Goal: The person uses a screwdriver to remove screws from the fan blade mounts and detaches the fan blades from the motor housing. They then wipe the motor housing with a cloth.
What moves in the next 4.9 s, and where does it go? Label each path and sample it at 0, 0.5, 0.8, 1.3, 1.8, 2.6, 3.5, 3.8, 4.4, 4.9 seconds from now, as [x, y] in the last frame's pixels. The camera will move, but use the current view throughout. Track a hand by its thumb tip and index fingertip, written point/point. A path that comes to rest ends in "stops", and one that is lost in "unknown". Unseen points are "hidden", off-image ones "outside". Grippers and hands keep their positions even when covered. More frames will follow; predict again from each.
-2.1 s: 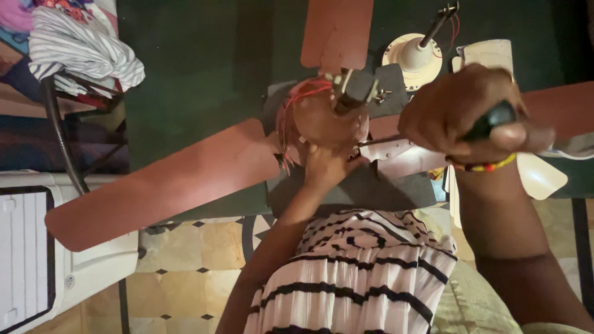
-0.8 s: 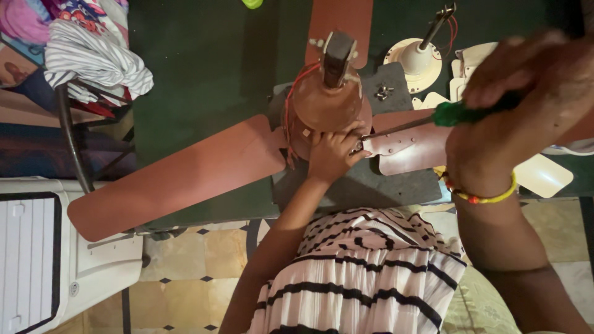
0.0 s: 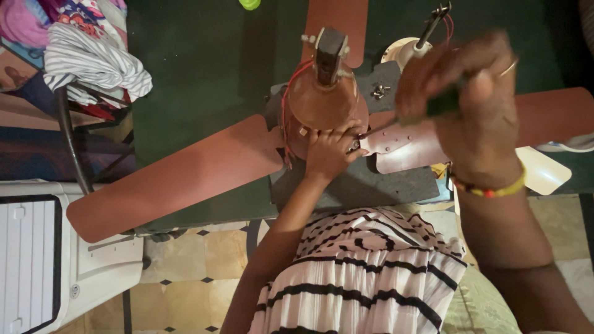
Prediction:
green-handled screwdriver: [418, 111] [441, 105] [452, 109] [444, 112] [444, 114] [433, 128] [428, 147] [424, 139] [429, 134] [457, 114]
left hand: [366, 152]/[357, 128] [367, 152]/[362, 133] [369, 150]/[364, 131] [370, 149]/[361, 126] [370, 150]/[362, 131] [371, 154]/[367, 136] [372, 158]/[363, 135] [375, 158]/[366, 136] [370, 156]/[363, 134] [369, 155]/[361, 133]
right hand: [486, 92]/[447, 97] [482, 66]/[500, 65] [498, 73]/[516, 77] [492, 78]/[509, 84] [489, 79]/[506, 85] [467, 101]/[489, 107] [520, 163]/[477, 150] [549, 133]/[476, 150] [511, 143]/[478, 95] [577, 92]/[530, 73]

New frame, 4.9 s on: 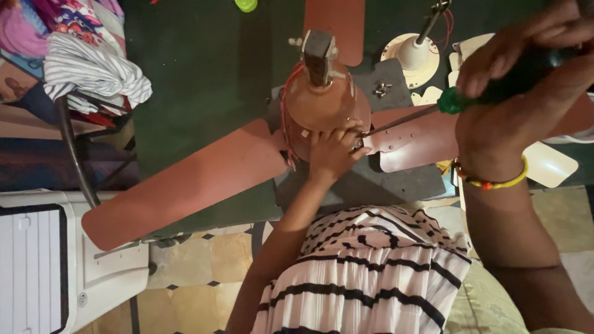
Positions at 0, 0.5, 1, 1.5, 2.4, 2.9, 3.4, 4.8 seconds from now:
green-handled screwdriver: [451, 101] [440, 93] [446, 99] [458, 156] [440, 154] [395, 176] [401, 185] [373, 184]
right hand: [570, 70]/[522, 55] [572, 78]/[514, 66] outside/[516, 78] [559, 206]/[499, 189] [407, 167]/[413, 158] [371, 199]/[352, 190] [352, 193]/[338, 186] [367, 145]/[366, 132]

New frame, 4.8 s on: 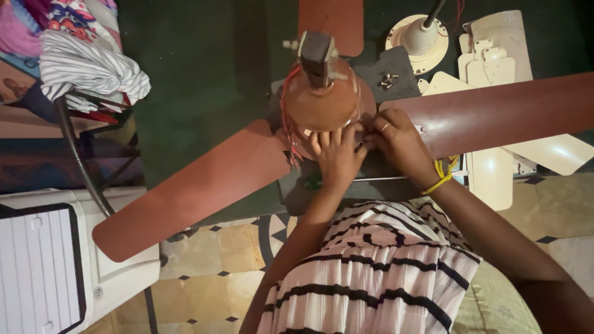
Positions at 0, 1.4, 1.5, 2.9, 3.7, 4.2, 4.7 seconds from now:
brown ceiling fan motor assembly: [328, 111] [325, 112] [324, 112] [326, 116] [324, 114] [318, 111] [310, 120]
brown fan blade: [492, 115] [492, 115] [492, 115] [492, 115] [486, 116] [498, 140] [485, 166]
small metal screw: [367, 131] [389, 78] [388, 78] [386, 78] hidden hidden hidden
left hand: [364, 146]/[356, 127] [370, 142]/[355, 130] [370, 142]/[354, 130] [373, 144]/[356, 135] [369, 145]/[352, 135] [360, 152]/[348, 131] [404, 153]/[398, 122]
right hand: [372, 139]/[370, 125] [399, 76]/[397, 77] [400, 77]/[399, 74] [393, 73]/[395, 68] [418, 121]/[432, 102] [452, 112]/[460, 116] [474, 125]/[478, 137]

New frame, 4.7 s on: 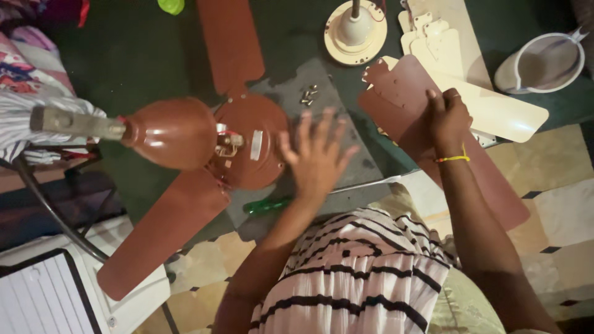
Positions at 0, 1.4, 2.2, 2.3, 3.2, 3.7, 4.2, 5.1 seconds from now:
green-handled screwdriver: [327, 192] [327, 192] [327, 192] [327, 192] [327, 202] [331, 168] [362, 178] [318, 245]
brown ceiling fan motor assembly: [237, 141] [237, 141] [237, 141] [237, 141] [261, 123] [262, 121] [271, 129] [253, 148]
brown fan blade: [444, 141] [440, 122] [442, 111] stops
left hand: [356, 147]/[342, 117] [388, 154]/[389, 128] [399, 154]/[400, 140] [379, 161]/[373, 156] [211, 147]/[192, 144] [235, 160]/[224, 157] [223, 135]/[215, 128] [304, 177]/[302, 155]
right hand: [432, 92]/[440, 102] [407, 92]/[413, 91] [400, 116]/[405, 116] [368, 163]/[373, 151] [354, 192]/[352, 179] [365, 148]/[366, 157] [392, 152]/[392, 162] [401, 184]/[410, 164]

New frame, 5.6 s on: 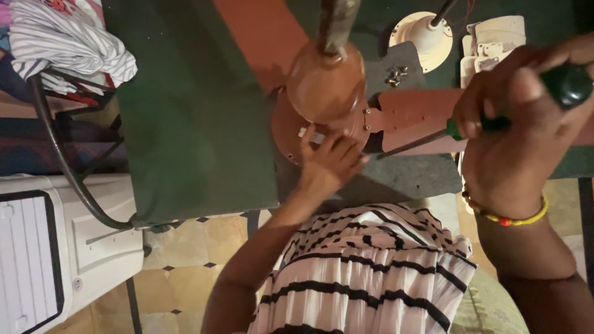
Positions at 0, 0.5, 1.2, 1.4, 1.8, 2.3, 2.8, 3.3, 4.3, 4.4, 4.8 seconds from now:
green-handled screwdriver: [459, 128] [454, 130] [437, 135] [429, 135] [426, 126] [419, 125] [412, 117] [403, 116] [417, 113] [418, 113] [432, 101]
left hand: [366, 158]/[359, 143] [365, 150]/[356, 130] [366, 151]/[358, 133] [366, 152]/[358, 134] [367, 152]/[358, 133] [367, 152]/[358, 135] [367, 149]/[359, 134] [367, 153]/[361, 131] [368, 152]/[361, 137] [369, 151]/[360, 138] [372, 139]/[362, 131]
right hand: [532, 84]/[513, 87] [532, 133]/[504, 151] [571, 150]/[498, 121] [553, 158]/[491, 128] [509, 133]/[470, 126] [495, 130]/[465, 126] [493, 133]/[456, 121] [470, 125]/[441, 125] [494, 121]/[454, 112] [502, 114]/[460, 107] [505, 104]/[478, 101]

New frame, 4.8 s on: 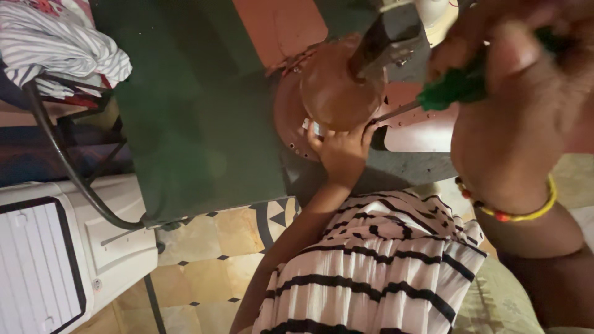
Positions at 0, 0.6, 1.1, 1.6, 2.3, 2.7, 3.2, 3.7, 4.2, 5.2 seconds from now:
green-handled screwdriver: [438, 95] [439, 125] [434, 102] [438, 112] [454, 130] [449, 105] [447, 106] [464, 85] [467, 96] [476, 91]
brown ceiling fan motor assembly: [329, 104] [322, 113] [319, 107] [321, 102] [326, 96] [324, 99] [326, 99] [325, 96] stops
left hand: [373, 124]/[362, 117] [370, 134]/[351, 121] [359, 133]/[356, 121] [364, 128]/[355, 126] [369, 125]/[364, 118] [366, 125]/[361, 117] [370, 124]/[362, 116] [369, 122]/[361, 116] stops
right hand: [524, 83]/[489, 79] [485, 133]/[452, 126] [569, 65]/[478, 73] outside/[484, 64] [580, 107]/[482, 105] outside/[529, 53] [554, 110]/[514, 51] outside/[545, 27] outside/[564, 31] [556, 82]/[575, 42]

